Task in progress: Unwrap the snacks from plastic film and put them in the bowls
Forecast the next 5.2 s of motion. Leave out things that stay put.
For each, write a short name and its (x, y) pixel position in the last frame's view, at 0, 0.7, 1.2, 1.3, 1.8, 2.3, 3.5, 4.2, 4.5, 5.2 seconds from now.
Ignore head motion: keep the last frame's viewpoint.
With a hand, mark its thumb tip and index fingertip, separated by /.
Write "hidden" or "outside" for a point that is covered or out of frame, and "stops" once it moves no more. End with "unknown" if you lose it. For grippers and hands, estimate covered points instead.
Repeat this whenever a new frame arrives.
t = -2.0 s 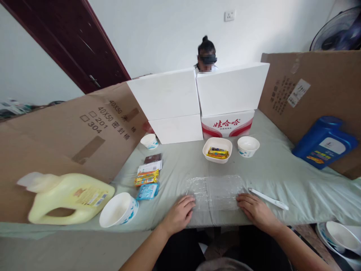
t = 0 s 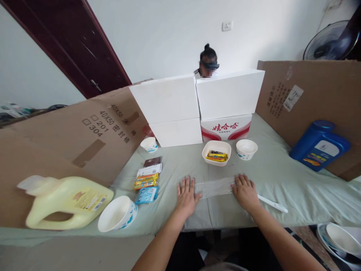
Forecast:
clear plastic film: (215, 187) (206, 193) (212, 191) (212, 190) (211, 187) (217, 184) (221, 187) (224, 195) (223, 195) (222, 191)
left hand: (200, 192)/(194, 180) (235, 217)/(226, 190) (216, 199)/(218, 197) (212, 193)/(213, 192) (210, 183)/(208, 178) (215, 179)/(213, 180) (220, 213)/(219, 203) (217, 191)/(219, 191) (219, 188)/(219, 188) (221, 188)/(219, 186)
right hand: (234, 185)/(235, 176) (227, 193)/(225, 186) (219, 206)/(217, 190) (218, 201)/(216, 188) (217, 192)/(215, 182) (216, 192)/(216, 188) (224, 206)/(219, 196) (227, 197)/(229, 185) (227, 194)/(225, 189) (224, 190)/(222, 185)

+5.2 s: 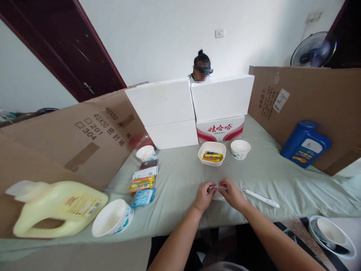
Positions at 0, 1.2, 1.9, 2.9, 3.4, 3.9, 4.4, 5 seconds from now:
clear plastic film: (218, 190) (238, 145) stops
blue snack packets: (143, 198) (143, 198) (143, 198) (135, 200) (168, 192) (204, 198) (206, 195) (205, 195)
white utility knife: (262, 198) (262, 198) (262, 198) (262, 198) (262, 198) (254, 193) (228, 194) (232, 197)
left hand: (216, 188)/(215, 185) (212, 184)/(211, 182) (212, 186)/(213, 187) (157, 192)/(160, 187) (176, 203)/(183, 194) (199, 199)/(196, 188) (204, 206)/(207, 199) (201, 204)/(203, 202)
right hand: (220, 189)/(218, 185) (246, 140)/(245, 141) (230, 156)/(234, 151) (219, 192)/(218, 190) (237, 199)/(236, 196) (256, 198)/(254, 192) (231, 199)/(224, 192) (240, 198)/(230, 194)

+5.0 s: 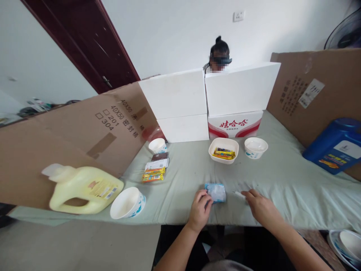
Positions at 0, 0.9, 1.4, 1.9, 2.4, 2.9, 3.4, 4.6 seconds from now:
blue snack packets: (215, 193) (214, 193) (213, 194) (215, 194) (215, 190) (212, 160) (224, 148) (223, 148)
clear plastic film: (216, 193) (211, 194) (209, 194) (208, 193) (214, 193) (213, 195) (212, 196) (216, 199)
white utility knife: (244, 197) (260, 200) stops
left hand: (210, 201)/(213, 200) (205, 200)/(206, 196) (198, 211)/(204, 215) (208, 204)/(213, 195) (212, 197)/(216, 183) (211, 162)/(208, 158) (223, 144)/(220, 142) (197, 203)/(199, 192)
right hand: (252, 200)/(241, 194) (232, 199)/(225, 198) (232, 202)/(229, 205) (229, 209)/(225, 210) (229, 212)/(223, 188) (229, 212)/(223, 191) (229, 212)/(223, 192) (238, 210)/(233, 211)

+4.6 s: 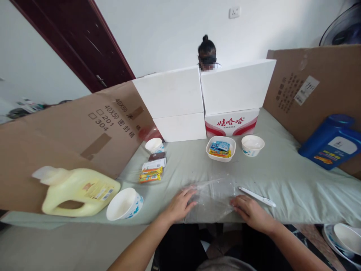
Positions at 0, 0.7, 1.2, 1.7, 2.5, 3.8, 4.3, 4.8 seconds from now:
clear plastic film: (213, 197) (207, 197) (208, 203) (210, 204) (214, 205) (215, 202) (213, 178) (205, 180)
left hand: (194, 202)/(197, 191) (186, 237)/(192, 222) (183, 198)/(185, 201) (189, 200)/(190, 194) (206, 218)/(215, 203) (190, 199)/(191, 199) (213, 181)/(215, 179) (225, 191)/(221, 179)
right hand: (236, 207)/(231, 208) (238, 202)/(237, 205) (234, 197)/(233, 201) (232, 200)/(231, 189) (223, 199)/(222, 185) (238, 194)/(238, 194) (235, 177)/(232, 173) (222, 162)/(215, 167)

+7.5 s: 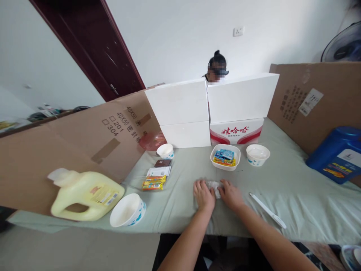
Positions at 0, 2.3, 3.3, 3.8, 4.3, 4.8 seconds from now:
clear plastic film: (214, 188) (271, 145) (275, 145) stops
small white paper bowl with blue print: (165, 151) (165, 151) (138, 133) (148, 143) (136, 162) (140, 162)
translucent red bowl: (152, 141) (152, 141) (152, 141) (154, 143) (139, 160) (141, 162)
yellow snack bars in plastic film: (154, 183) (154, 183) (154, 183) (154, 183) (154, 183) (170, 185)
white paper bowl with teal print: (257, 155) (272, 147) stops
left hand: (209, 189)/(207, 182) (214, 189)/(215, 189) (150, 146)/(150, 143) (155, 151)/(153, 150) (143, 170)/(141, 167) (166, 195)/(171, 184)
right hand: (220, 188)/(220, 181) (263, 151)/(264, 151) unknown

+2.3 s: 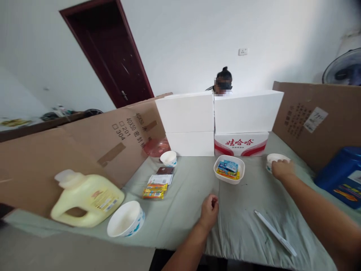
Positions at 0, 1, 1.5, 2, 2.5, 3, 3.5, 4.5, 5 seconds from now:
white utility knife: (276, 233) (276, 233) (276, 233) (276, 233) (276, 233) (282, 242) (259, 219) (234, 213) (263, 220)
small white paper bowl with blue print: (169, 159) (147, 140) (153, 151) (140, 168) (144, 168) stops
translucent red bowl: (156, 147) (156, 147) (158, 150) (143, 166) (145, 168) stops
yellow snack bars in plastic film: (155, 191) (155, 191) (155, 191) (155, 191) (171, 195) (230, 212) (231, 209) (227, 206) (229, 209)
left hand: (217, 203)/(218, 202) (154, 152)/(155, 150) (159, 157)/(156, 157) (145, 177)/(144, 173) (167, 206)/(172, 193) (227, 219)/(230, 207) (220, 196)/(220, 192) (232, 233)/(238, 216) (224, 215)/(225, 210)

